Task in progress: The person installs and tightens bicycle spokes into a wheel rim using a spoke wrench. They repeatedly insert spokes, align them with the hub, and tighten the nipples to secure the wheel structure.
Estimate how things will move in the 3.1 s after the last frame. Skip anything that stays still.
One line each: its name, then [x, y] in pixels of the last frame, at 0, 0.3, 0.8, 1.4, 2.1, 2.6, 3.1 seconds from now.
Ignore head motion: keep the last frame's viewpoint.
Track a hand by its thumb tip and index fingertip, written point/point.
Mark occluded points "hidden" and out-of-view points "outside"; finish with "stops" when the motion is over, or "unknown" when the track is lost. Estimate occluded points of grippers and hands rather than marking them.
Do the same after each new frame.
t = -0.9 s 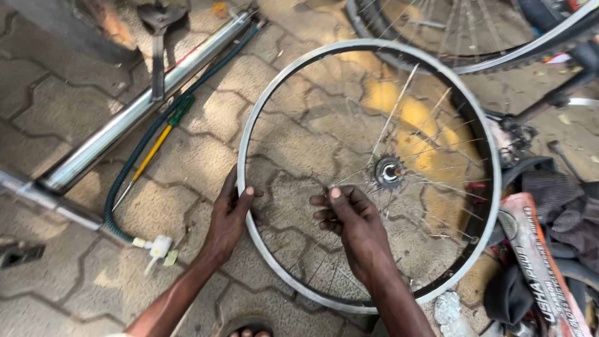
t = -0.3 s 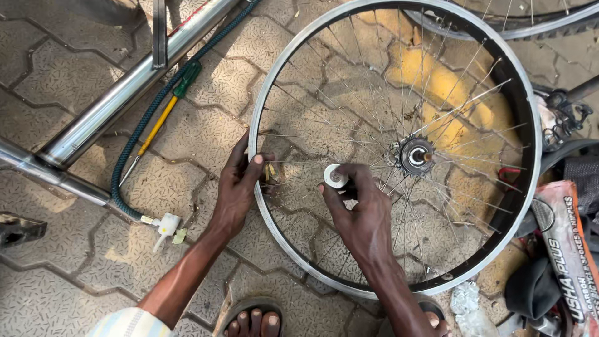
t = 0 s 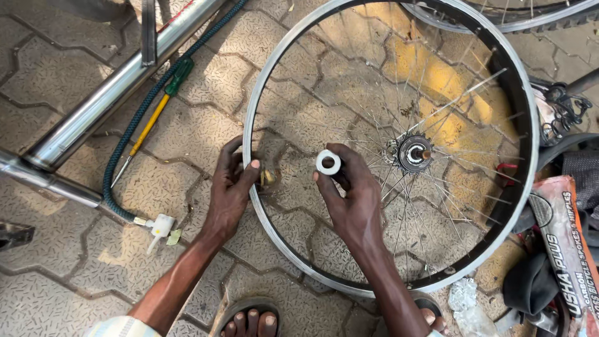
silver-rimmed bicycle wheel without tire: [393, 145] [387, 144] [383, 139] [379, 136] stops
round metal spoke wrench: [328, 163] [324, 151] [312, 144] [303, 137] [302, 128] [279, 125] [268, 124]
left hand: [256, 157]/[244, 135] [250, 136]/[248, 118] [244, 153]/[245, 123] [246, 152]/[246, 121] [249, 155]/[248, 122] stops
right hand: [319, 178]/[330, 150] [314, 169]/[326, 138] [302, 163]/[311, 130] [299, 151]/[301, 128] [322, 133]/[289, 116] [282, 127]/[279, 118] [262, 128]/[273, 126]

